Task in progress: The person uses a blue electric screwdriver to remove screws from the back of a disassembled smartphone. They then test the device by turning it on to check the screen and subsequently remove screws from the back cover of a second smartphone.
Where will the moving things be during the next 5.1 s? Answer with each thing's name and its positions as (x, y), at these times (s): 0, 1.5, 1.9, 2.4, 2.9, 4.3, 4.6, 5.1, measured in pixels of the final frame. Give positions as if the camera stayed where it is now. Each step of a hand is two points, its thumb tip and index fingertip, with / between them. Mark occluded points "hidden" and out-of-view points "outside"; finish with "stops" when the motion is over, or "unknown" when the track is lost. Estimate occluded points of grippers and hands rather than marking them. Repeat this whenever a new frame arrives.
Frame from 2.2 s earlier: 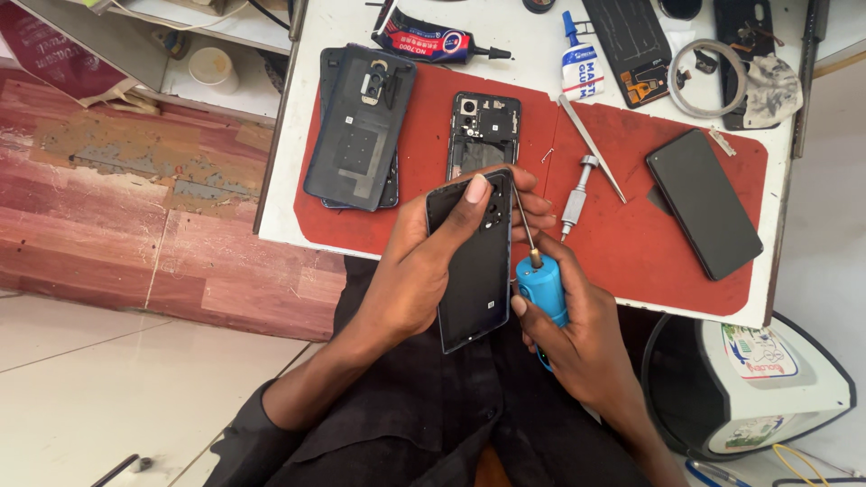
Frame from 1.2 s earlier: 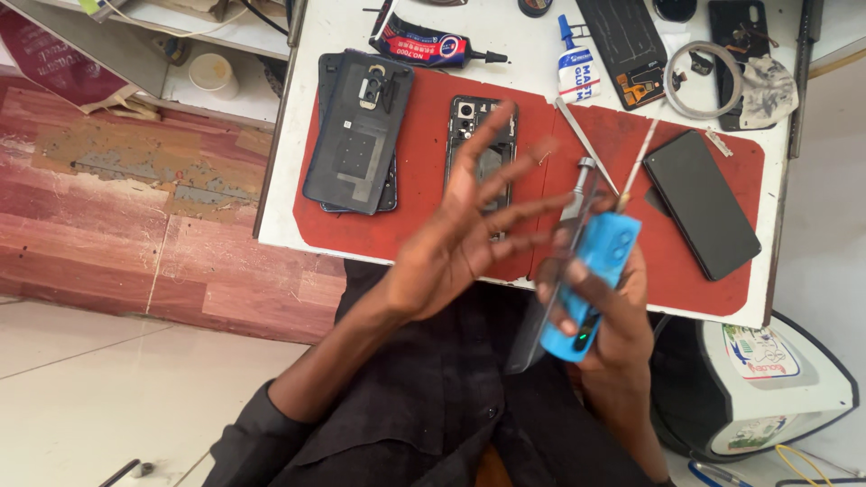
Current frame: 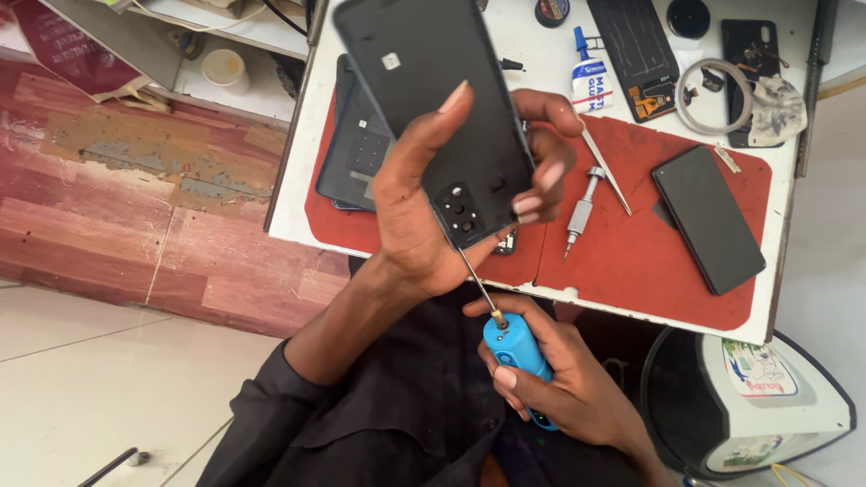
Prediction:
black phone back cover: (436, 111) (517, 136) (519, 144) (516, 141) (512, 145) (462, 120) (421, 119) (394, 129)
blue electric screwdriver: (520, 360) (529, 346) (541, 337) (549, 329) (561, 316) (515, 327) (504, 335) (527, 343)
left hand: (450, 91)/(552, 152) (525, 114)/(547, 215) (529, 128)/(546, 213) (526, 129)/(538, 206) (525, 138)/(527, 206) (472, 105)/(496, 182) (435, 103)/(479, 177) (391, 111)/(468, 169)
right hand: (494, 369)/(471, 313) (505, 369)/(484, 304) (518, 362)/(501, 296) (529, 356)/(511, 286) (542, 341)/(536, 284) (490, 345)/(478, 293) (477, 348)/(463, 300) (503, 348)/(491, 278)

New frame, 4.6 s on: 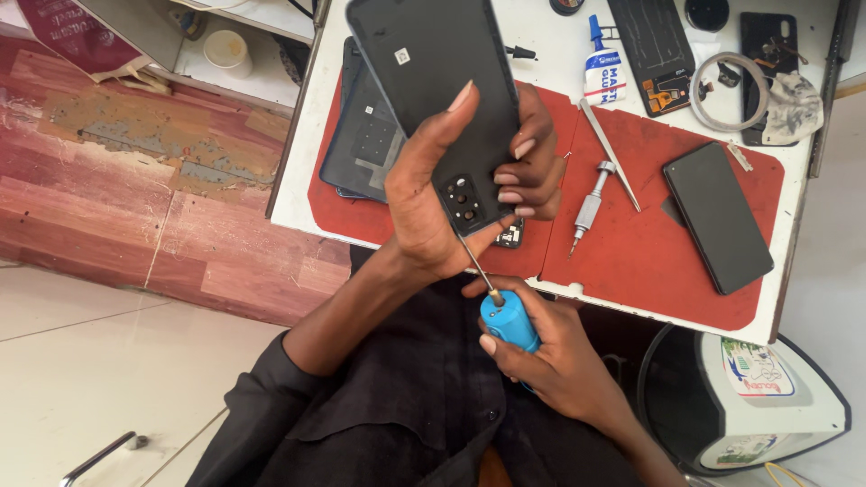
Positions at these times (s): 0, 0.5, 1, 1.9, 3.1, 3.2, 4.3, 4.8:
black phone back cover: (441, 101) (414, 111) (377, 131) (365, 151) (357, 171) (356, 172) (395, 105) (392, 125)
blue electric screwdriver: (511, 329) (536, 338) (516, 343) (520, 350) (518, 348) (518, 348) (539, 353) (524, 347)
left hand: (458, 85)/(499, 165) (411, 92)/(488, 156) (387, 145)/(458, 156) (388, 181)/(455, 158) (388, 194)/(439, 166) (388, 193)/(438, 166) (404, 122)/(487, 146) (406, 127)/(479, 153)
right hand: (483, 342)/(470, 292) (511, 342)/(500, 271) (494, 340)/(479, 293) (497, 348)/(479, 297) (493, 343)/(481, 298) (493, 344)/(480, 300) (512, 355)/(494, 307) (504, 342)/(490, 297)

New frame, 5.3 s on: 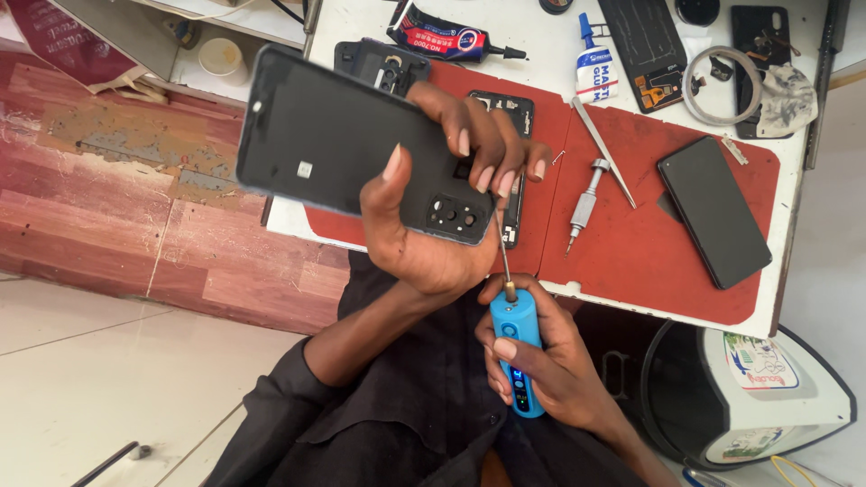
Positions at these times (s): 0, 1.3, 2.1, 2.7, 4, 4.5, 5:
black phone back cover: (371, 149) (359, 205) (370, 210) (373, 194) (348, 196) (355, 182) (350, 164)
left hand: (388, 160)/(452, 165) (409, 218)/(450, 159) (408, 213)/(441, 172) (403, 203)/(444, 174) (393, 201)/(437, 164) (382, 204)/(434, 172) (385, 185)/(457, 160)

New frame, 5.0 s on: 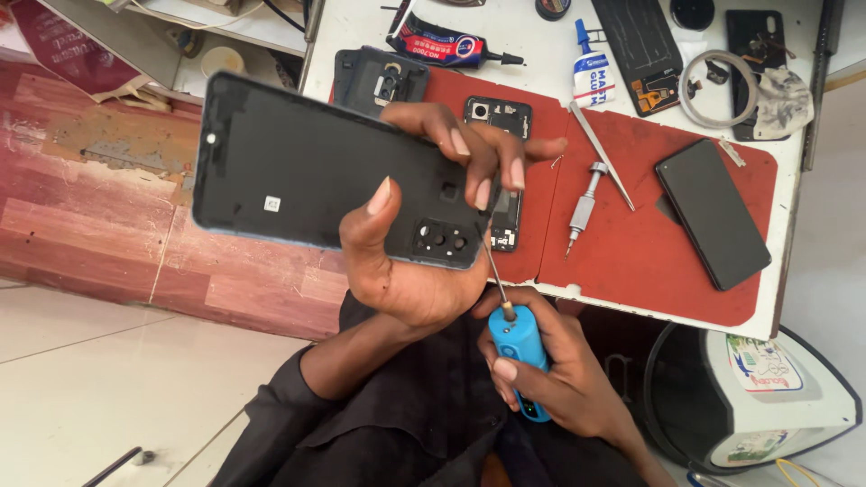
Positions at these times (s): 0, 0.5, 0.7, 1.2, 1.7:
black phone back cover: (345, 173) (356, 149) (361, 155) (335, 175) (377, 143)
blue electric screwdriver: (521, 357) (523, 356) (522, 355) (534, 335) (519, 350)
left hand: (380, 193)/(451, 168) (391, 166)/(466, 172) (390, 169)/(463, 173) (380, 201)/(459, 189) (404, 163)/(486, 175)
right hand: (495, 360)/(482, 316) (498, 354)/(486, 313) (496, 351)/(486, 313) (510, 317)/(504, 278) (493, 345)/(486, 303)

